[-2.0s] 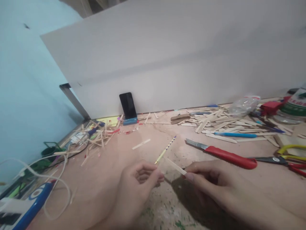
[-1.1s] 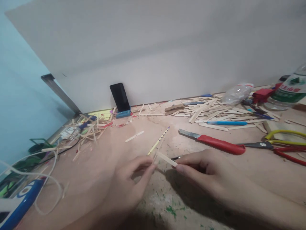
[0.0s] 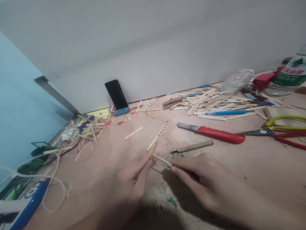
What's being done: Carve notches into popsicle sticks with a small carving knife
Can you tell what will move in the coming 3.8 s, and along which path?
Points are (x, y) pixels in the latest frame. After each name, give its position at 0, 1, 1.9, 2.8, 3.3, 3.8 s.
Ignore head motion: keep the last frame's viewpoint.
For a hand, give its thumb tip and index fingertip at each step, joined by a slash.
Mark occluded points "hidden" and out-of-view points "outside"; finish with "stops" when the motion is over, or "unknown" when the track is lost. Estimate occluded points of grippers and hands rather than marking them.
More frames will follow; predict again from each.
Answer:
notched popsicle stick: (154, 148) (155, 148) (157, 164) hidden hidden (152, 144)
plain popsicle stick: (163, 160) (164, 160) (171, 149) (163, 156) (162, 163) hidden
left hand: (151, 162)/(154, 150) (159, 157)/(156, 150) (155, 149)/(153, 146) (158, 153)/(157, 163) (157, 163)/(153, 168) (154, 154)/(150, 161)
right hand: (170, 166)/(181, 188) (171, 162)/(176, 185) (171, 145)/(172, 148) (164, 155)/(175, 173) (167, 164)/(190, 190) unknown

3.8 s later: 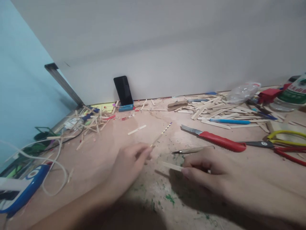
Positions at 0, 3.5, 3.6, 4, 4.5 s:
wooden-handled carving knife: (193, 151) (180, 177) stops
notched popsicle stick: (155, 142) (169, 179) stops
left hand: (157, 151)/(152, 158) (153, 172)/(160, 189) (154, 172)/(160, 189) (156, 173)/(157, 189) (152, 176)/(156, 193)

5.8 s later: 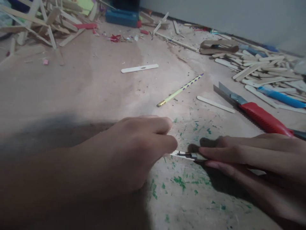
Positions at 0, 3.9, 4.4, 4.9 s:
notched popsicle stick: (177, 154) (183, 152) (180, 153) (176, 153)
left hand: (153, 141)/(155, 165) (159, 166)/(148, 175) (166, 161)/(152, 165) (167, 154)/(150, 168)

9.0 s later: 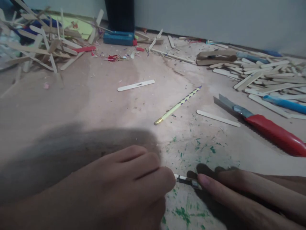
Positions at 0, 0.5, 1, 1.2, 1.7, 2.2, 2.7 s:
wooden-handled carving knife: hidden hidden (210, 156) (210, 153) (201, 154) (214, 173) (210, 166)
notched popsicle stick: (178, 178) (174, 176) (178, 169) (179, 180) (182, 171) (188, 190) (186, 177)
left hand: (163, 185)/(142, 216) (149, 173)/(158, 189) (157, 159)/(151, 178) (159, 161)/(154, 177) (160, 162)/(168, 178) (156, 171)/(177, 190) (156, 166)/(169, 184)

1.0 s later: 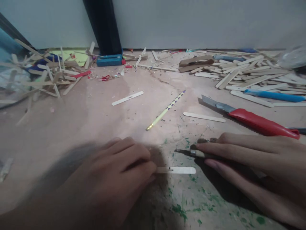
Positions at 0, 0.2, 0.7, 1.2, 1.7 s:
wooden-handled carving knife: (199, 154) (198, 152) (194, 153) (199, 169) (198, 163)
notched popsicle stick: (171, 170) (172, 180) (174, 171) (178, 187) (178, 177)
left hand: (149, 163)/(149, 182) (151, 164)/(152, 180) (153, 165)/(162, 180) (151, 174)/(169, 189) (150, 170)/(163, 185)
right hand: (211, 156)/(191, 158) (206, 151)/(190, 155) (203, 196)/(194, 167) (204, 181)/(202, 206) (204, 183)/(192, 174)

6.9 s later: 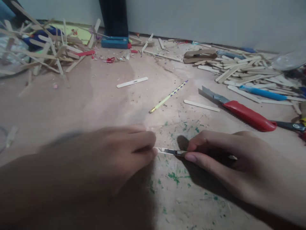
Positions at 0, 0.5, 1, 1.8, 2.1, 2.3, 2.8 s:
wooden-handled carving knife: (182, 153) (179, 154) (178, 148) (200, 157) stops
notched popsicle stick: (161, 150) (158, 150) (161, 150) (155, 138) (156, 137) (159, 129) (150, 120)
plain popsicle stick: (202, 105) (202, 105) (202, 105) (194, 105) (190, 110) (191, 104) hidden
left hand: (132, 151)/(142, 169) (137, 154)/(141, 168) (135, 152)/(144, 159) (144, 145)/(146, 148) (142, 134)/(140, 146) (139, 130)/(142, 138) (144, 124)/(150, 122)
right hand: (176, 169)/(181, 160) (181, 147)/(189, 167) (184, 140)/(191, 159) (207, 109)/(200, 122) (202, 106)/(203, 113) (204, 105)/(210, 116) unknown

